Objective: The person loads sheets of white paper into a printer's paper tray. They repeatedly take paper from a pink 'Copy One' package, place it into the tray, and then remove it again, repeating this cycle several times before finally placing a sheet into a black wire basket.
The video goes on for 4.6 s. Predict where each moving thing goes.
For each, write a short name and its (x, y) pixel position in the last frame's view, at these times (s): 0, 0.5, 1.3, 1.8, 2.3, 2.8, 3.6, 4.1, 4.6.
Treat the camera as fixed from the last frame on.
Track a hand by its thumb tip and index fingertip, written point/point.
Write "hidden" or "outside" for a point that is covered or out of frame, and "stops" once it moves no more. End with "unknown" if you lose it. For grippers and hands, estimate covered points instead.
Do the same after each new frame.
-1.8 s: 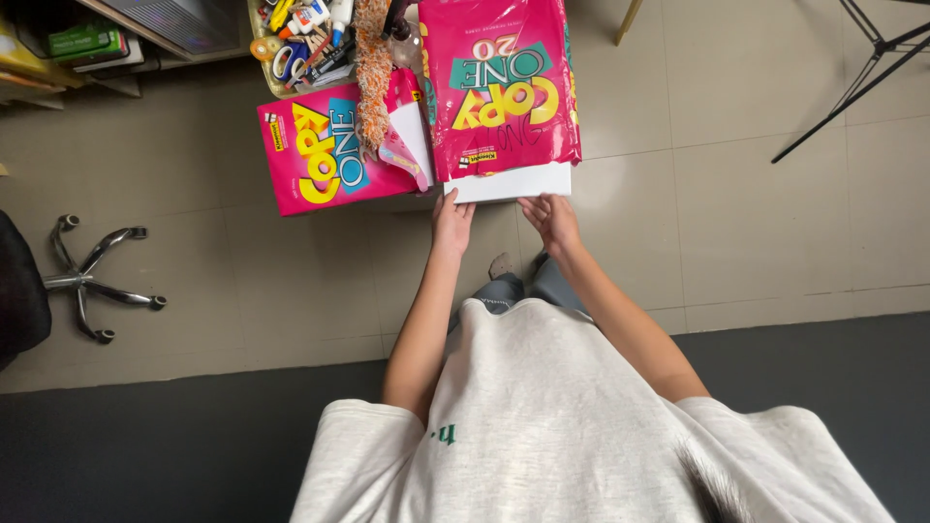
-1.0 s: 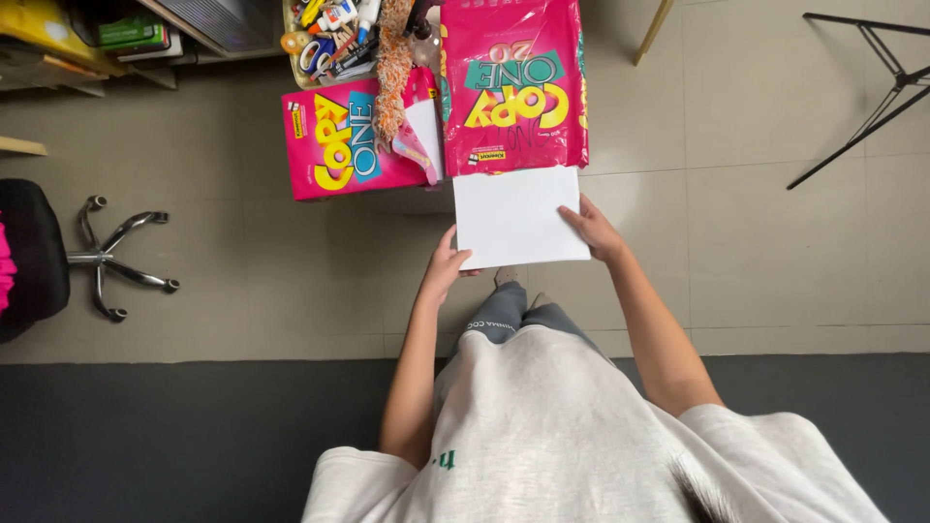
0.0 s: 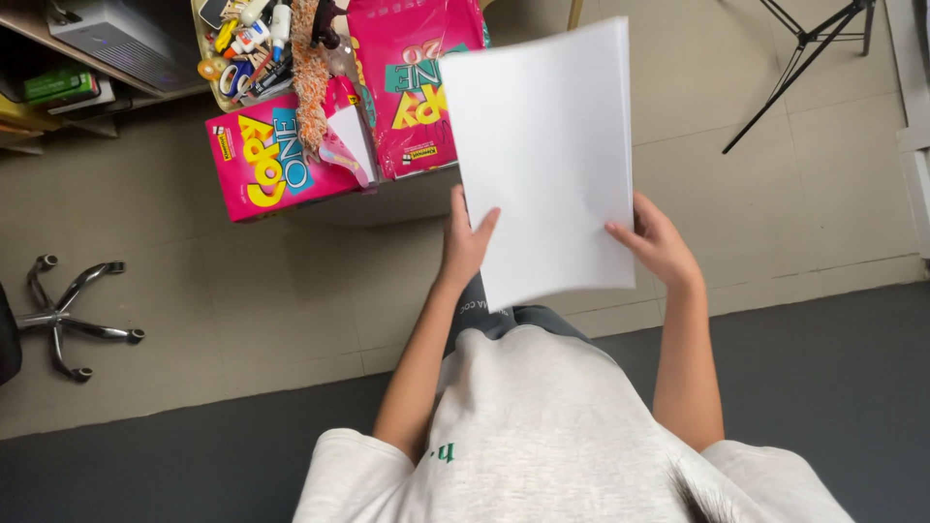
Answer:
long stack of white paper: (545, 167) (433, 33) (426, 26) (431, 16) (521, 35) (568, 0) outside outside outside
left hand: (499, 211)/(473, 183) (382, 88)/(352, 72) (358, 30)/(329, 17) (387, 67)/(380, 77) (481, 50)/(470, 41) (545, 8)/(531, 14) (534, 0)/(515, 11) (517, 4)/(504, 10) outside
right hand: (604, 222)/(606, 199) (492, 58)/(492, 26) outside (478, 39)/(484, 33) (580, 32)/(579, 34) outside outside (591, 4)/(589, 5) outside

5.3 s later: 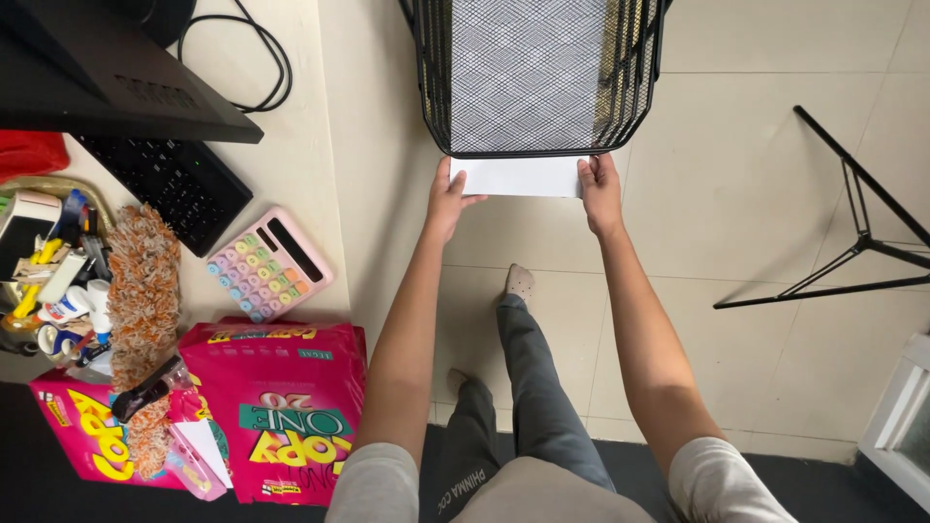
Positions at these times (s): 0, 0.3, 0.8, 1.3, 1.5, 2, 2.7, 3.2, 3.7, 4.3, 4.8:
long stack of white paper: (523, 84) (524, 78) (521, 54) (525, 46) (529, 39) (479, 131) stops
stack of white paper: (199, 446) (199, 446) (199, 446) (199, 446) (199, 446) (199, 446) (199, 446) (199, 446) (199, 446) (199, 446) (198, 423)
pink Copy One package marked LONG: (282, 414) (282, 414) (282, 414) (282, 414) (282, 414) (282, 414) (286, 424) (271, 444) (257, 459) stops
left hand: (462, 170)/(464, 153) (462, 172)/(463, 156) (467, 149)/(463, 131) (460, 160)/(453, 147) (469, 168)/(461, 150) (438, 336)/(444, 318) (249, 519)/(209, 505) outside (289, 516)/(305, 502) (220, 492)/(214, 474) (210, 473)/(215, 455)
right hand: (580, 159)/(583, 140) (577, 174)/(581, 163) (582, 141)/(584, 128) (576, 155)/(593, 138) (575, 154)/(598, 128) (470, 322)/(472, 288) outside outside outside (211, 516)/(199, 491) (198, 435)/(205, 425)

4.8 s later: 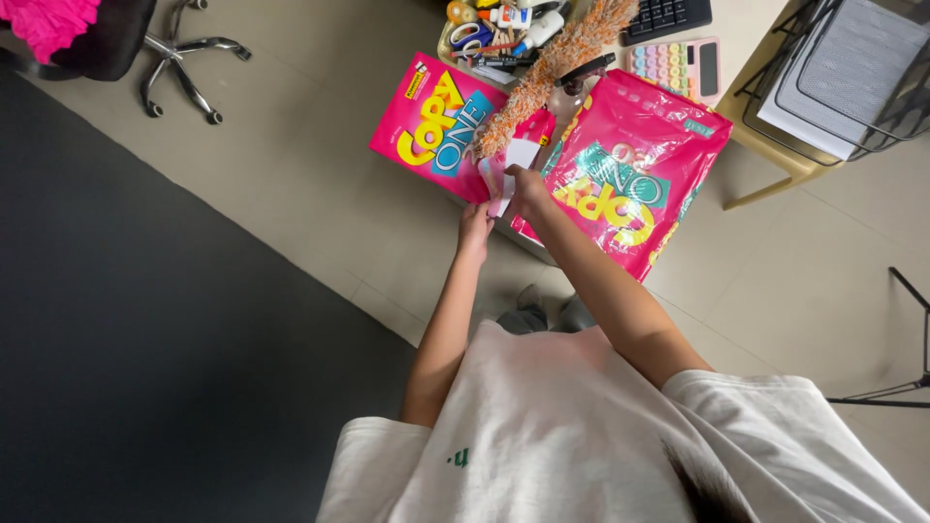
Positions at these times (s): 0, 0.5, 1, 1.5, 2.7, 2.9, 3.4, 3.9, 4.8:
stack of white paper: (517, 158) (517, 155) (518, 154) (516, 153) (511, 151) (510, 152) (515, 162) (519, 174) (616, 232)
left hand: (488, 203)/(488, 198) (480, 200)/(487, 200) (479, 199)/(487, 199) (480, 198)/(485, 198) (477, 197)/(480, 192) (476, 201)/(478, 197) (487, 219)/(491, 216) (493, 222)/(498, 221) (565, 260)/(554, 231)
right hand: (508, 168)/(501, 171) (509, 169)/(500, 170) (507, 168)/(504, 167) (514, 163)/(516, 162) (509, 161)/(507, 164) (513, 156)/(518, 154) (524, 173)/(526, 176) (537, 181)/(540, 183) (683, 231)/(661, 225)

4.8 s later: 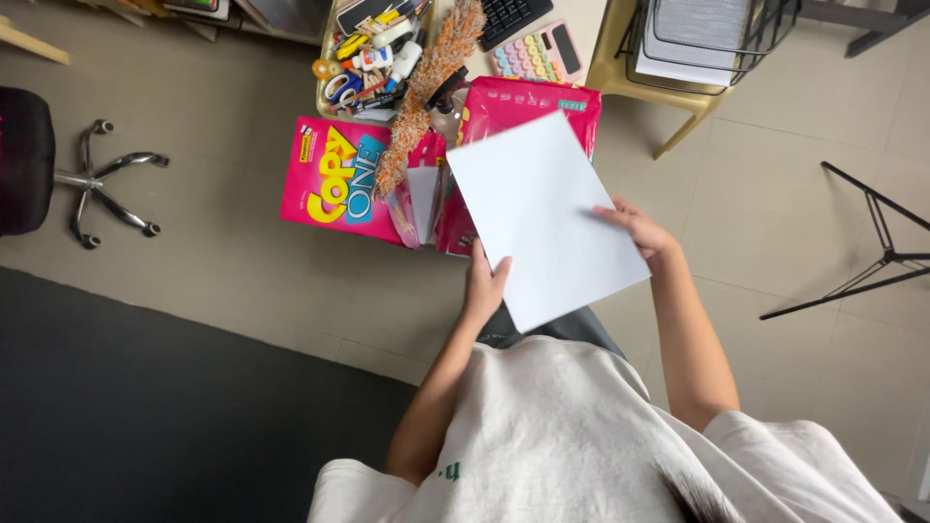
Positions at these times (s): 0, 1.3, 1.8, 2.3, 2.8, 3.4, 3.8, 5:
stack of white paper: (546, 219) (658, 145) (703, 107) (699, 83) (700, 60) (693, 57) (698, 79) (715, 10)
left hand: (509, 260)/(491, 237) (607, 172)/(594, 154) (666, 131)/(651, 126) (658, 112)/(638, 107) (659, 91)/(637, 86) (654, 80)/(632, 76) (655, 106)/(635, 98) (655, 64)/(647, 61)
right hand: (603, 199)/(585, 199) (714, 176)/(710, 175) (757, 126)/(750, 129) (747, 103)/(738, 105) (751, 77)/(742, 78) (730, 102)/(722, 105) (739, 124)/(729, 126) (744, 63)/(738, 61)

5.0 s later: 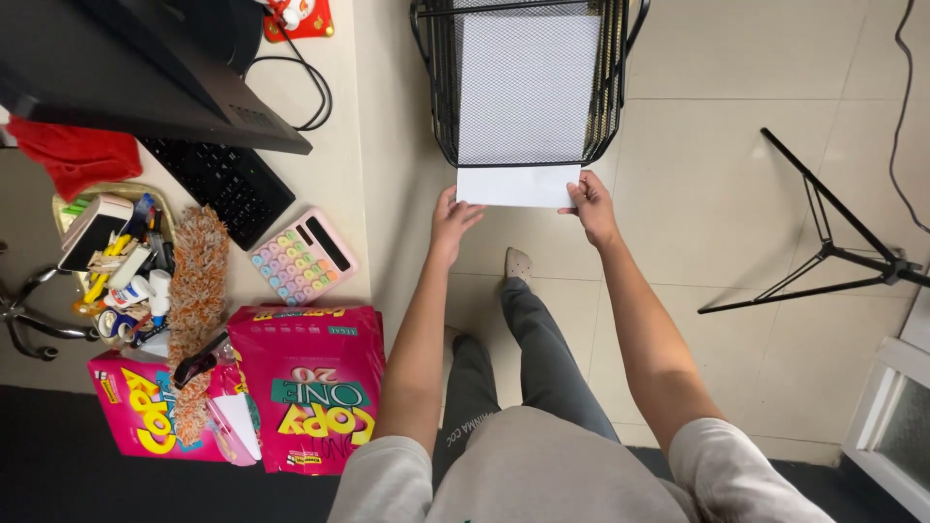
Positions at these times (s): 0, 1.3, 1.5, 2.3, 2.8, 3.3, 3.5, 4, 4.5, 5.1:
stack of white paper: (525, 113) (523, 76) stops
pink Copy One package marked LONG: (310, 389) (310, 389) (310, 389) (337, 385) (353, 431) outside outside (161, 434) (171, 421) (181, 423)
left hand: (464, 201)/(461, 186) (461, 180)/(460, 170) (466, 230)/(467, 215) (285, 452)/(255, 446) (306, 446)/(299, 442) outside outside (199, 479)/(178, 475) (226, 477)/(201, 468) (330, 454)/(325, 442)
right hand: (569, 184)/(564, 178) (579, 165)/(585, 148) (548, 211)/(552, 195) (381, 415)/(392, 404) (369, 498)/(365, 476) outside outside (193, 419)/(171, 409) (279, 480)/(251, 465) (339, 513)/(310, 505)

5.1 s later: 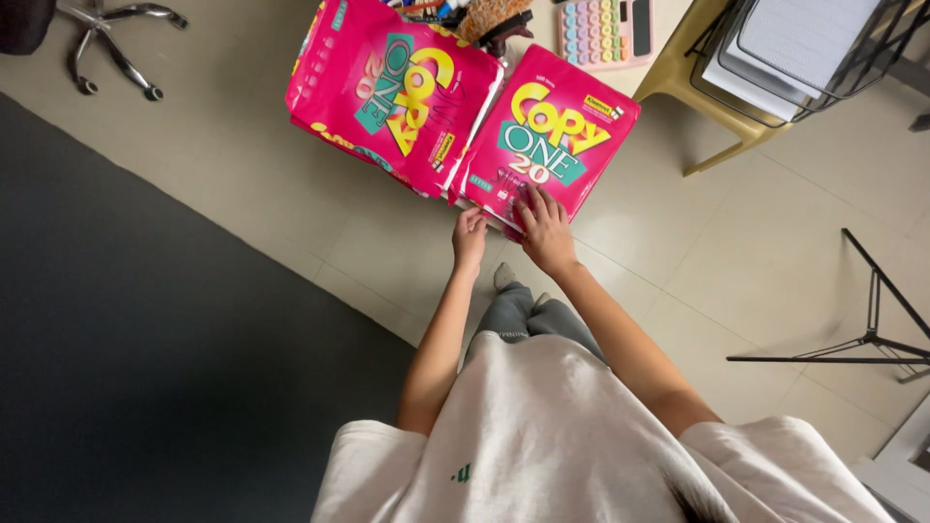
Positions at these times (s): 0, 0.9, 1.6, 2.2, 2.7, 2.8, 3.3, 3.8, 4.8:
short stack of white paper: hidden hidden hidden hidden (510, 222) (510, 222) (510, 222) (503, 224) (483, 258)
left hand: (484, 217)/(481, 208) (502, 217)/(500, 204) (495, 213)/(501, 205) (485, 203)/(493, 204) (483, 206)/(494, 203) (483, 207)/(494, 202) (485, 206)/(499, 205) (492, 212)/(490, 198) (430, 252)/(436, 228)
right hand: (521, 236)/(517, 201) (527, 265)/(522, 249) (513, 237)/(523, 220) (508, 237)/(524, 224) (509, 240)/(525, 225) (513, 238)/(522, 224) (522, 233)/(518, 225) (511, 217)/(513, 216) (551, 281)/(535, 266)

